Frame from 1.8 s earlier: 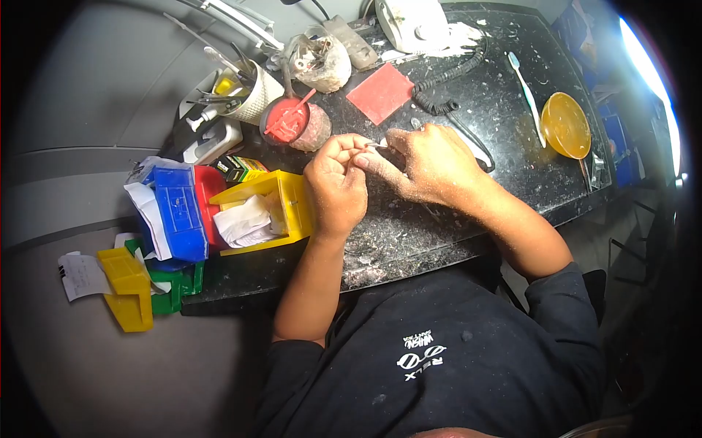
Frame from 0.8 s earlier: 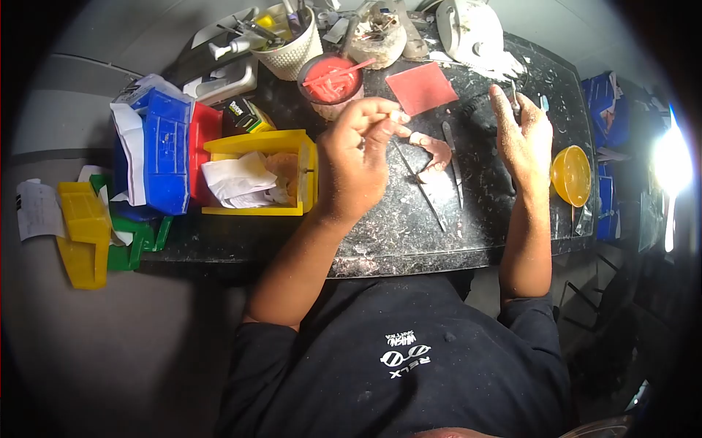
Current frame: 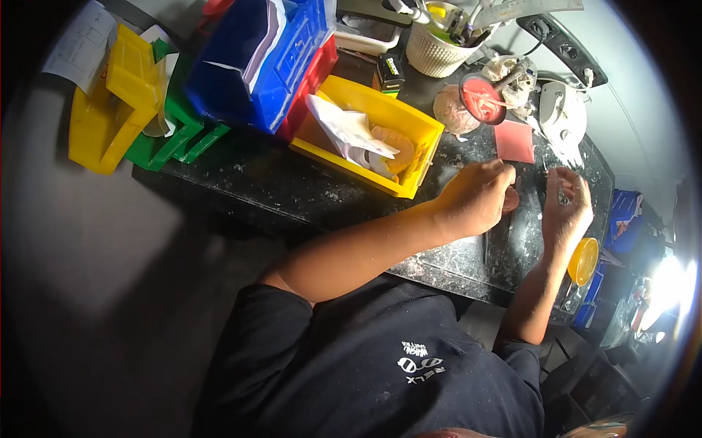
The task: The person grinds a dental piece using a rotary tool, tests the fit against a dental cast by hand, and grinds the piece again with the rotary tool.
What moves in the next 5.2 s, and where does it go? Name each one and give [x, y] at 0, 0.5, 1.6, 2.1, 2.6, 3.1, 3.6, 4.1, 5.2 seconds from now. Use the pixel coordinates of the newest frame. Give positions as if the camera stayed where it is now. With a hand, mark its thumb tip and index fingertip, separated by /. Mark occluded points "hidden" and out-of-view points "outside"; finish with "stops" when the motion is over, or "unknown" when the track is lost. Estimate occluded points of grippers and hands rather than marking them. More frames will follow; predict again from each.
horseshoe-shaped lower dental cast: [510, 199] [510, 199] [510, 199] [511, 204] [516, 174] [532, 192] [533, 177] [537, 179] [540, 180]
rounded pink upper dental cast: [395, 149] [395, 149] [500, 94] [583, 174] [580, 174] [582, 182] [562, 183] [547, 184] [544, 182]
left hand: [503, 187]/[506, 184] [503, 166]/[500, 166] [496, 180]/[499, 158] [494, 225]/[512, 178] [516, 196]/[516, 152] [529, 176]/[538, 161] [532, 201]/[532, 149] [540, 209]/[538, 150] [548, 216]/[543, 148]
right hand: [547, 173]/[554, 170] [399, 147]/[400, 140] [522, 108]/[544, 90] [587, 183]/[575, 159] [605, 189]/[584, 154] [605, 196]/[585, 154] [589, 202]/[562, 150] [536, 216]/[557, 160] [540, 213]/[555, 163]

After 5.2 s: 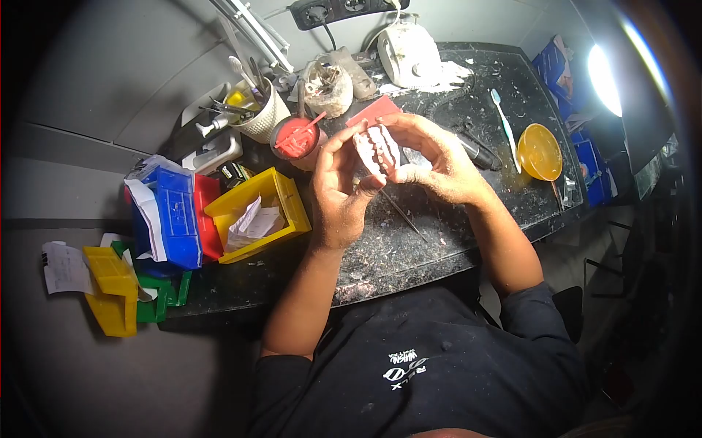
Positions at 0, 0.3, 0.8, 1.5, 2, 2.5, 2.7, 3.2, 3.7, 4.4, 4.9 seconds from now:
horseshoe-shaped lower dental cast: [369, 155] [370, 154] [370, 158] [357, 155] [356, 160] [363, 157] [370, 161] [402, 177] [417, 204] stops
rounded pink upper dental cast: [386, 148] [387, 148] [384, 149] [461, 198] [472, 210] [477, 207] [476, 198] [478, 208] stops
left hand: [389, 182]/[358, 124] [388, 187]/[357, 125] [392, 186]/[355, 125] [321, 152]/[349, 128] [315, 145]/[365, 137] [318, 143]/[362, 138] [323, 144]/[369, 141] [360, 163]/[368, 149] [356, 185]/[357, 180] [390, 172]/[393, 179] [417, 235]/[405, 179]
right hand: [395, 179]/[384, 121] [396, 181]/[385, 120] [396, 185]/[384, 126] [465, 198]/[462, 193] [474, 211]/[473, 203] [477, 210]/[474, 200] [471, 200]/[473, 187] [401, 176]/[419, 168] [428, 148]/[435, 134] [412, 186]/[407, 164] [487, 79]/[485, 70]

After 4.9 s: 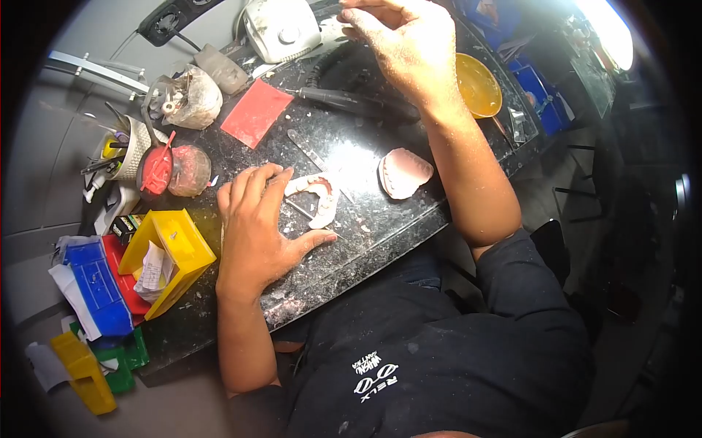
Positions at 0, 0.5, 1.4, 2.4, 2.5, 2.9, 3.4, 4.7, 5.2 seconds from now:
horseshoe-shaped lower dental cast: [319, 195] [318, 189] [320, 186] [316, 184] [316, 183] hidden hidden [266, 176] [271, 175]
rounded pink upper dental cast: [404, 174] [404, 174] [404, 174] [404, 174] [404, 174] [373, 188] [376, 201] [366, 184] [366, 184]
left hand: [326, 233]/[289, 172] [321, 222]/[295, 166] [324, 214]/[310, 161] [384, 223]/[373, 153] [410, 215]/[405, 150] [383, 228]/[381, 152] [374, 233]/[384, 172] [293, 204]/[235, 143] [291, 207]/[236, 141]
right hand: [353, 9]/outside [364, 3]/outside [354, 7]/outside [341, 10]/outside [336, 14]/outside [329, 25]/[330, 6] [318, 36]/[321, 18] [262, 158]/[262, 145] [273, 155]/[266, 143]

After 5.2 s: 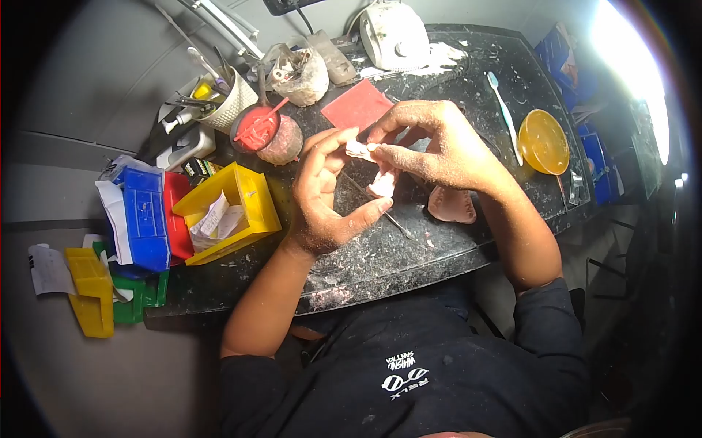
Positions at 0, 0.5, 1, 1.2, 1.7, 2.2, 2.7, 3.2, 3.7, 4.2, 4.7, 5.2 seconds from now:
left hand: [384, 203]/[354, 128] [377, 199]/[357, 131] [378, 201]/[358, 132] [378, 202]/[359, 133] [379, 201]/[360, 134] [378, 199]/[360, 133] [386, 207]/[363, 135] [375, 191]/[362, 145] [375, 192]/[365, 147] [380, 198]/[349, 128] [376, 195]/[352, 131] [380, 198]/[355, 133]
right hand: [383, 152]/[378, 139] [380, 148]/[379, 148] [379, 144]/[378, 151] [382, 147]/[377, 152] [383, 150]/[378, 153] [387, 146]/[378, 153] [386, 154]/[381, 153] [388, 151]/[382, 138] [387, 155]/[381, 138] [387, 150]/[380, 141] [391, 148]/[381, 145] [395, 149]/[382, 147]

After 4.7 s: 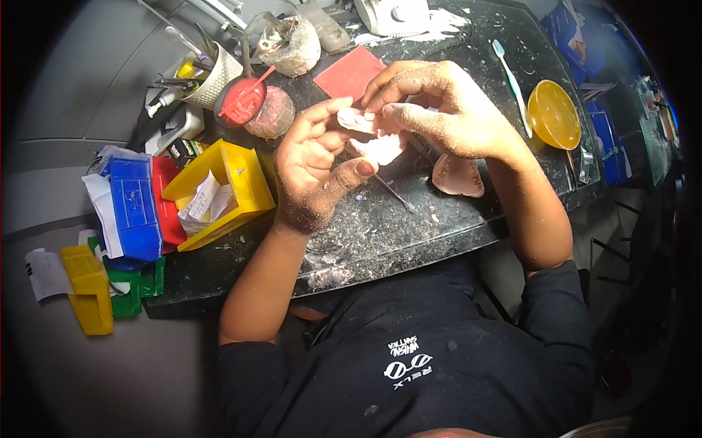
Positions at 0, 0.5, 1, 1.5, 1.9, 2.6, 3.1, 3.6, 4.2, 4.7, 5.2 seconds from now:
black rotary tool handpiece: hidden hidden hidden hidden hidden [414, 78] [415, 66] [400, 102] [379, 131] stops
small white artificial tooth: [370, 115] [373, 117] [373, 118] [374, 119] [369, 106] [342, 121] [342, 121] [351, 124] [338, 129] stops
left hand: [374, 165]/[345, 97] [379, 169]/[349, 99] [381, 170]/[353, 101] [390, 175]/[361, 104] [375, 150]/[352, 103] [343, 131]/[337, 107] [342, 133]/[333, 111] [349, 138]/[343, 117] [339, 136]/[330, 117] stops
right hand: [390, 114]/[378, 111] [394, 115]/[380, 113] [392, 118]/[384, 118] [386, 124]/[383, 116] [381, 109]/[374, 105] [402, 89]/[398, 68] [404, 74]/[410, 62] [365, 122]/[380, 104] [337, 149]/[389, 152] [339, 145]/[386, 151] [339, 144]/[385, 152]

